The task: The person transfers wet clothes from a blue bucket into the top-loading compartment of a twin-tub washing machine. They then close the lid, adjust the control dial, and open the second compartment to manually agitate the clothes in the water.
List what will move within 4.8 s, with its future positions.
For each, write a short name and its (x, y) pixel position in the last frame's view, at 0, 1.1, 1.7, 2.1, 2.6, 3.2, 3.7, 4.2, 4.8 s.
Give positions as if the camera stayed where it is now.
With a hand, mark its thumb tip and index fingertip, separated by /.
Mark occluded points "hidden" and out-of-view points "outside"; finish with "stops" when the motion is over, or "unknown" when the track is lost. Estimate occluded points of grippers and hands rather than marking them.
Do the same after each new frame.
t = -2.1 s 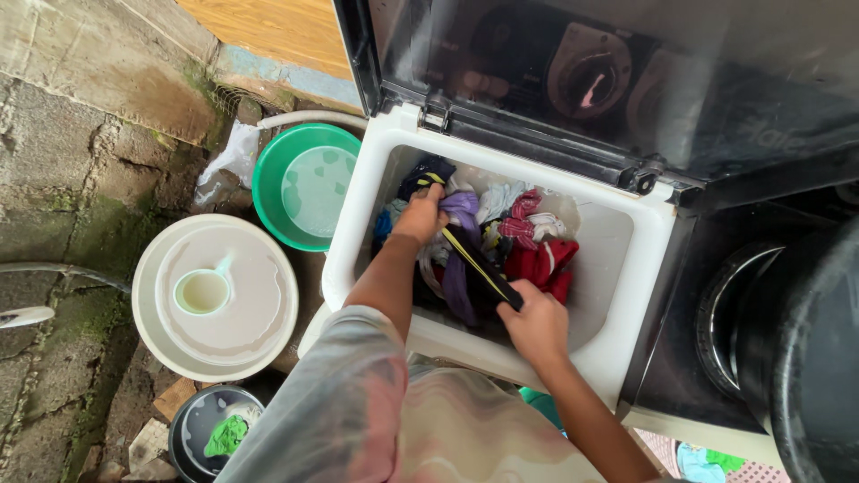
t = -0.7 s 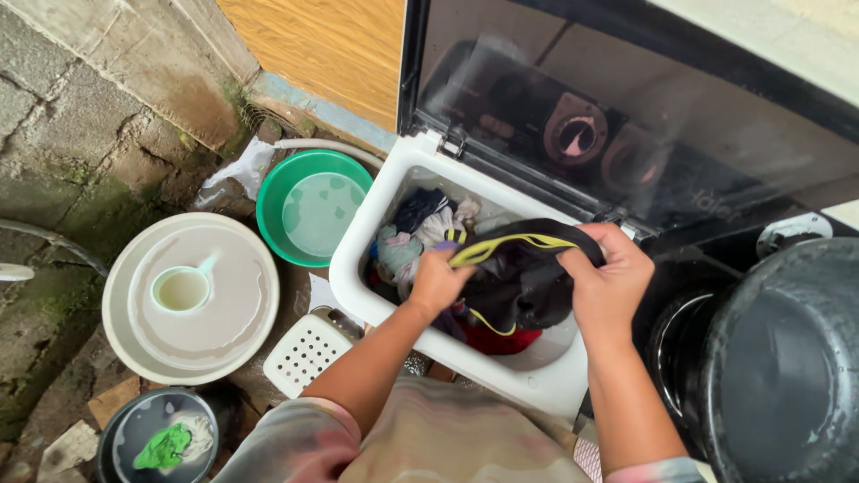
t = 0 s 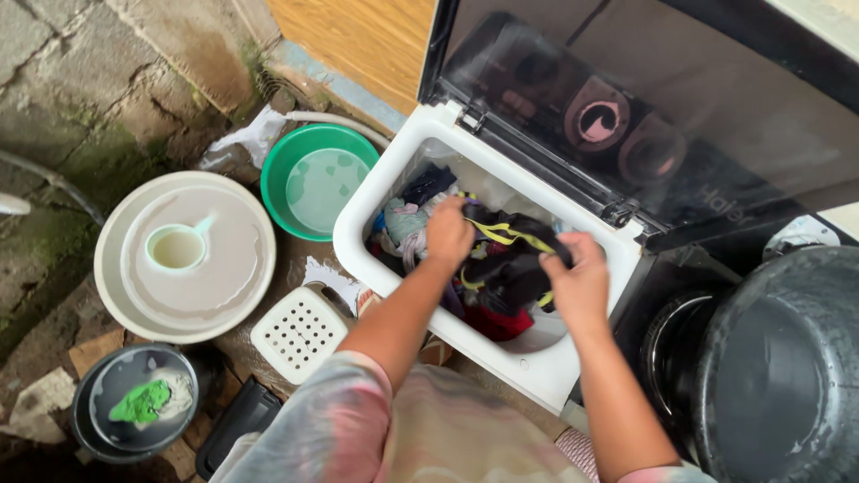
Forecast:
black garment with yellow stripes: (510, 260) (490, 276) (490, 271) (489, 269) (493, 275) (489, 273) (488, 273) (479, 265) (477, 273)
left hand: (461, 220)/(465, 203) (461, 238)/(461, 225) (460, 254)/(464, 222) (461, 222)/(467, 207) (466, 253)/(488, 239) (460, 225)/(470, 214) (457, 234)/(457, 230) (444, 213)/(440, 211) (446, 233)/(442, 235)
right hand: (541, 253)/(555, 238) (488, 301)/(483, 283) (481, 290)/(487, 287) (489, 291)/(489, 295) (477, 292)/(489, 307) (477, 297)/(482, 306) (472, 305)/(479, 307) (472, 293)/(481, 308) (435, 274)/(468, 254)

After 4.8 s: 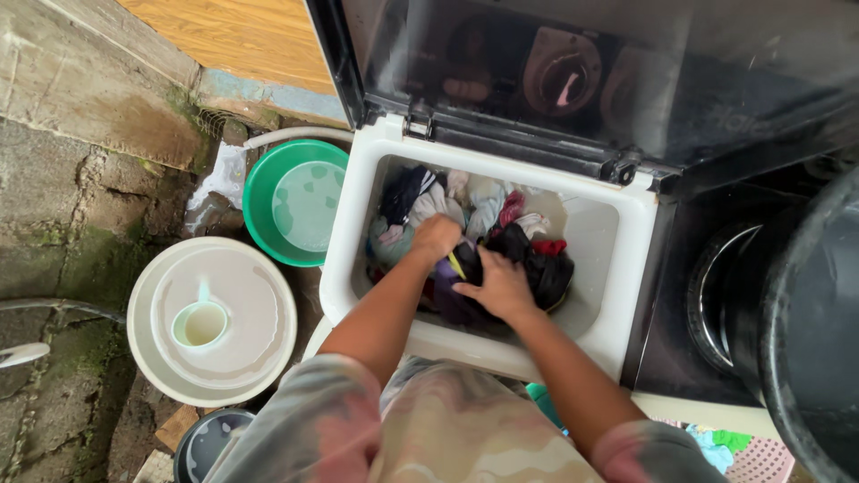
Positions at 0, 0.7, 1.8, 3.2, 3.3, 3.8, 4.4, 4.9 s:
black garment with yellow stripes: (499, 259) (542, 258) (496, 277) (554, 213) (526, 230) (530, 254) (496, 297) (566, 237)
left hand: (451, 228)/(448, 230) (475, 250)/(479, 235) (482, 273)/(487, 268) (451, 220)/(444, 192) (451, 229)/(439, 189) (545, 256)/(521, 201) (458, 219)/(510, 222) (502, 214)/(542, 212)
right hand: (459, 286)/(483, 248) (586, 234)/(600, 229) (505, 315)/(527, 233) (718, 225)/(723, 191) (647, 252)/(630, 207) (513, 280)/(531, 155) (502, 380)/(492, 311) (657, 162)/(577, 166)

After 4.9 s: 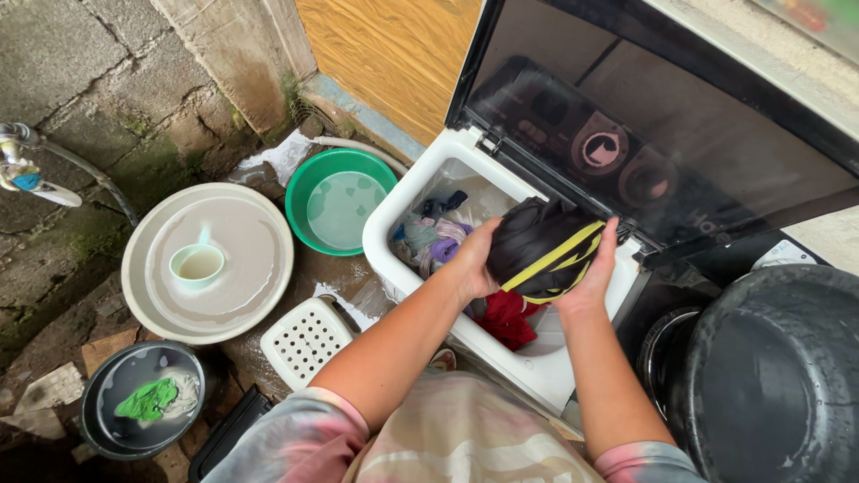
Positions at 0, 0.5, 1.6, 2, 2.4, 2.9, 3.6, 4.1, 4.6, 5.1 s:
black garment with yellow stripes: (544, 250) (543, 247) (512, 235) (397, 174) (319, 159) (312, 192) (324, 220) (324, 215) (315, 183) (292, 175)
green plastic basin: (342, 200) (342, 200) (342, 200) (342, 200) (342, 200) (342, 200) (330, 215) (329, 214) (328, 202) (305, 195)
left hand: (512, 214)/(535, 231) (538, 216)/(530, 209) (514, 250)/(506, 233) (360, 149)/(373, 158) (287, 176)/(299, 186) (308, 249)/(292, 252) (337, 267)/(333, 261) (343, 267)/(339, 264) (340, 230)/(343, 231) (312, 218)/(312, 206)
right hand: (616, 219)/(570, 206) (598, 227)/(552, 210) (510, 194)/(497, 208) (436, 146)/(418, 149) (345, 154)/(349, 153) (329, 193)/(340, 185) (336, 218)/(341, 209) (342, 212)/(345, 202) (344, 174)/(346, 169) (325, 161)/(325, 157)

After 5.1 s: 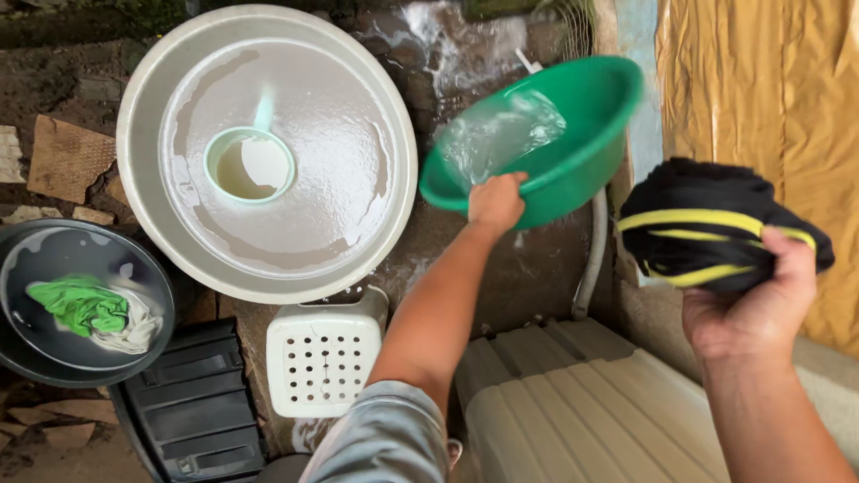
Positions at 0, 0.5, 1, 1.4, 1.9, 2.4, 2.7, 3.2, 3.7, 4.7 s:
black garment with yellow stripes: (711, 228) (710, 238) (702, 229) (665, 244) (575, 261) (565, 247) (550, 200) (550, 200) (550, 200) hidden
green plastic basin: (534, 141) (530, 99) (556, 122) (540, 165) (524, 154) (537, 149) (555, 165) (622, 194) stops
left hand: (514, 199)/(532, 176) (476, 151)/(494, 126) (516, 169)/(533, 141) (517, 252)/(523, 251) (461, 235)/(458, 217) (471, 227)/(466, 212) (492, 240)/(488, 226) (662, 318)/(687, 259) unknown
right hand: (779, 232)/(759, 201) (772, 248)/(753, 218) (768, 247)/(747, 213) (712, 248)/(692, 229) (600, 254)/(601, 250) (594, 241)/(602, 238) (642, 270)/(653, 259) outside unknown

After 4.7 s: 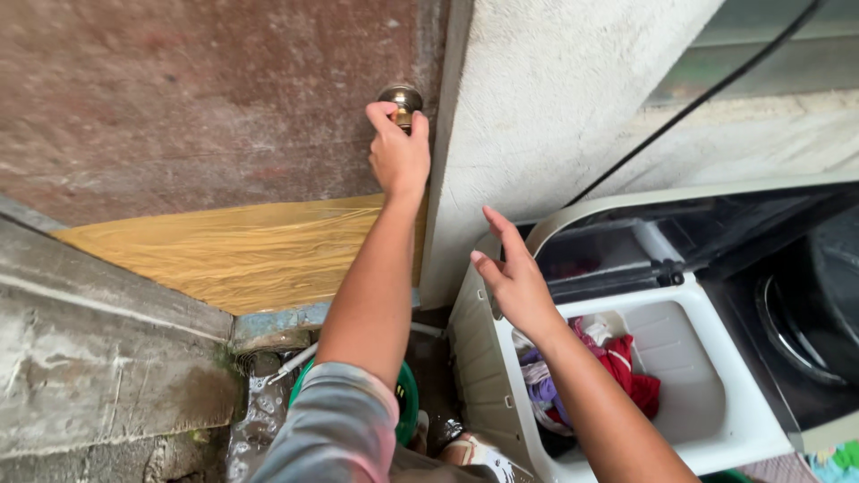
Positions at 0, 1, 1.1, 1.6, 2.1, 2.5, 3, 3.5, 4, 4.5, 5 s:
brown door with yellow bottom panel: (235, 134) (204, 60) (205, 44) (273, 2) outside outside outside outside outside outside outside
left hand: (419, 112)/(391, 107) (438, 82)/(423, 61) (441, 78)/(427, 58) (427, 115)/(411, 77) (526, 126)/(529, 105) (594, 116)/(614, 87) (716, 69)/(750, 22) (839, 1)/outside (744, 28)/outside (555, 82)/(568, 67) (448, 78)/(449, 55)
right hand: (474, 254)/(486, 207) (424, 181)/(436, 142) (402, 165)/(416, 127) (474, 153)/(501, 119) (552, 136)/(573, 133) (596, 97)/(617, 95) (682, 51)/(691, 20) (718, 39)/(741, 6) (676, 60)/(683, 26) (585, 118)/(594, 81) (555, 120)/(564, 80)

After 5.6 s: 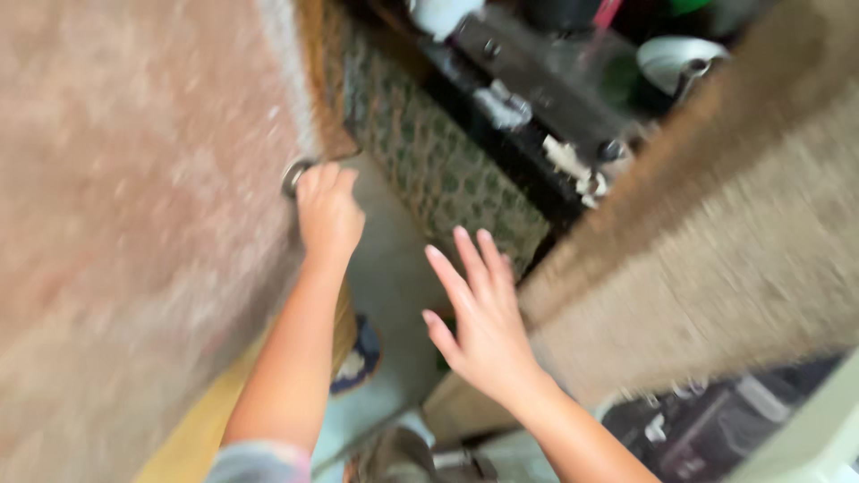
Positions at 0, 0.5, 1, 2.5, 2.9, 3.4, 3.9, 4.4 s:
brown door with yellow bottom panel: (148, 228) (74, 354) (96, 410) outside stops
left hand: (350, 198)/(355, 179) (334, 221)/(342, 188) (351, 222)/(360, 208) (370, 328)/(340, 296) (364, 464)/(318, 431) outside/(347, 453) (447, 480)/(420, 428) outside
right hand: (429, 316)/(435, 251) (367, 371)/(355, 302) (404, 400)/(391, 334) (426, 441)/(406, 378) (449, 459)/(418, 406) (468, 478)/(441, 426) outside/(468, 437) outside/(573, 479)

